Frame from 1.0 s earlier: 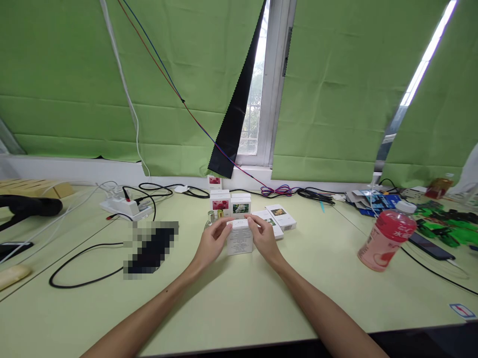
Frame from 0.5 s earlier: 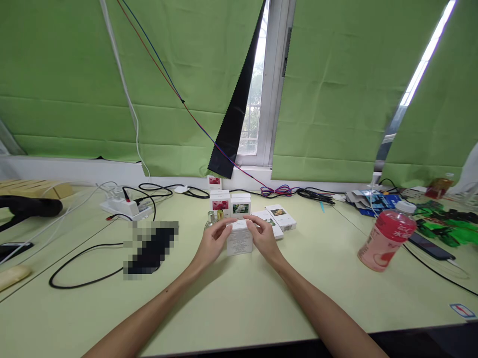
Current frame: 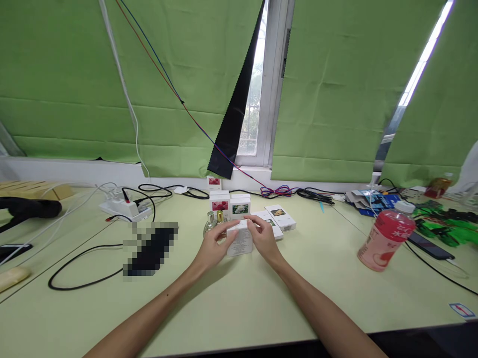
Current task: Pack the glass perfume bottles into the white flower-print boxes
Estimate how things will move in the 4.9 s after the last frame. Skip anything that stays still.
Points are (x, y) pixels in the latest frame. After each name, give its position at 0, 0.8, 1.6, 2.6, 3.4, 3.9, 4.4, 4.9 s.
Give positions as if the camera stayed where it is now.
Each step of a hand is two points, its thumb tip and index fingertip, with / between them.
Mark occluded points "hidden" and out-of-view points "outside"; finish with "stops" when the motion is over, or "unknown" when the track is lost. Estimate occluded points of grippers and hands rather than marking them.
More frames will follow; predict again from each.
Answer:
white box with yellow flower print: (240, 239) (244, 243) (243, 233) (240, 219) (239, 213) stops
left hand: (238, 231)/(241, 222) (248, 250)/(248, 225) (246, 248)/(240, 217) (244, 241)/(238, 219) (242, 243)/(242, 227) (219, 224)/(207, 209) (223, 230)/(208, 214) (223, 231)/(211, 216)
right hand: (248, 220)/(242, 218) (252, 216)/(244, 217) (244, 227)/(241, 213) (241, 224)/(237, 206) (243, 218)/(236, 201) (240, 221)/(239, 198) (269, 212)/(276, 205) (268, 219)/(275, 214)

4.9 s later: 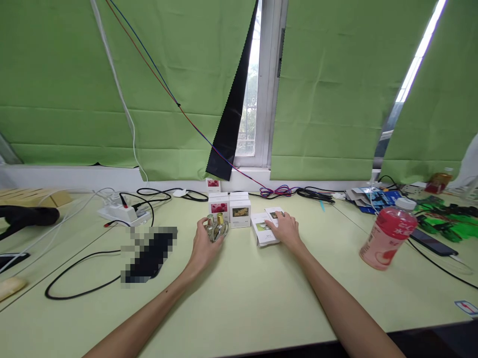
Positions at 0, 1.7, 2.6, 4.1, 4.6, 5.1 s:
white box with green flower print: (264, 229) (258, 237) (253, 239) (245, 231) (244, 229) (254, 221)
glass perfume bottle with silver cap: (211, 230) (213, 232) (208, 237) (216, 232) (215, 231) (222, 234)
left hand: (223, 234)/(210, 219) (220, 239)/(210, 218) (214, 243)/(214, 238) (223, 237)/(221, 231) (222, 235)/(218, 231) (232, 238)/(227, 228)
right hand: (268, 220)/(275, 215) (248, 254)/(251, 226) (241, 255)/(245, 239) (257, 230)/(251, 232) (255, 227)/(250, 231) (265, 223)/(258, 220)

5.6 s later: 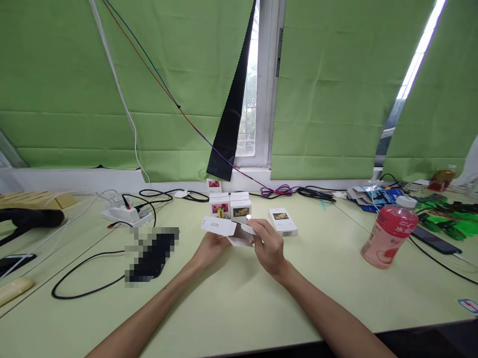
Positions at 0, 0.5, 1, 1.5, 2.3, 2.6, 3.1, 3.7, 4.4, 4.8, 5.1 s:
white box with green flower print: (239, 234) (233, 242) (230, 243) (233, 246) stops
glass perfume bottle with silver cap: (249, 219) (249, 219) (249, 219) (249, 219) (249, 219) (249, 219) (249, 219) (249, 219) (249, 219) (249, 219) (247, 230)
left hand: (235, 240)/(235, 229) (210, 216)/(211, 220) (237, 246)/(239, 228) (231, 255)/(243, 228) (239, 262)/(241, 226) (239, 262)/(241, 224) (240, 262)/(244, 229) (240, 261)/(238, 234) stops
right hand: (259, 230)/(245, 224) (247, 234)/(234, 233) (245, 240)/(231, 237) (246, 235)/(233, 233) (249, 233)/(235, 232) (246, 235)/(236, 226) (240, 237)/(242, 220) (237, 242)/(239, 222) (240, 238)/(239, 225) (256, 222)/(253, 215) (251, 227)/(250, 211)

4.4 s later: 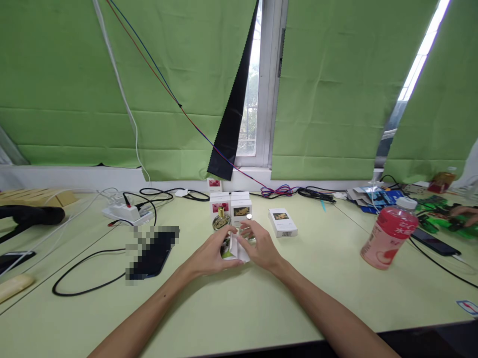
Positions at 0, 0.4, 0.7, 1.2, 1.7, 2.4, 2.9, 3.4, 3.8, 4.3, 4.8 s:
right hand: (240, 238)/(239, 224) (256, 222)/(254, 215) (252, 226)/(250, 211) (248, 229)/(248, 212) (243, 232)/(249, 213) (251, 234)/(250, 214) (253, 231)/(252, 211) (255, 230)/(251, 213) (257, 226)/(258, 212) (254, 225)/(261, 215) (251, 228)/(258, 221)

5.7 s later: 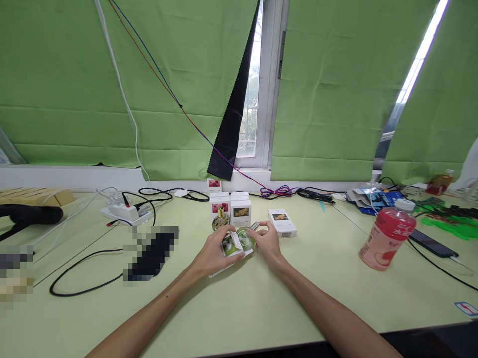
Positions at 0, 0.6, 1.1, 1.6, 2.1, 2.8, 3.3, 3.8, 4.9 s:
right hand: (249, 230)/(258, 225) (247, 231)/(257, 227) (245, 232)/(255, 229) (242, 233)/(251, 231) (242, 234)/(252, 231) (246, 229)/(254, 228) (248, 228)/(255, 225) (248, 229)/(256, 227) (243, 231)/(250, 231)

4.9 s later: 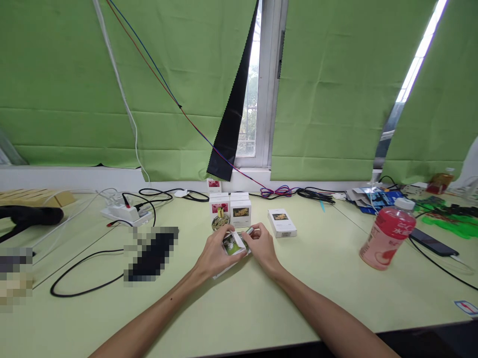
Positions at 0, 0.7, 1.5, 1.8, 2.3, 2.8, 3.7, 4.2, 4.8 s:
right hand: (243, 231)/(250, 231) (242, 233)/(246, 230) (240, 234)/(245, 231) (240, 234)/(244, 231) (243, 231)/(244, 231) (245, 230)/(244, 234) (242, 233)/(243, 237) stops

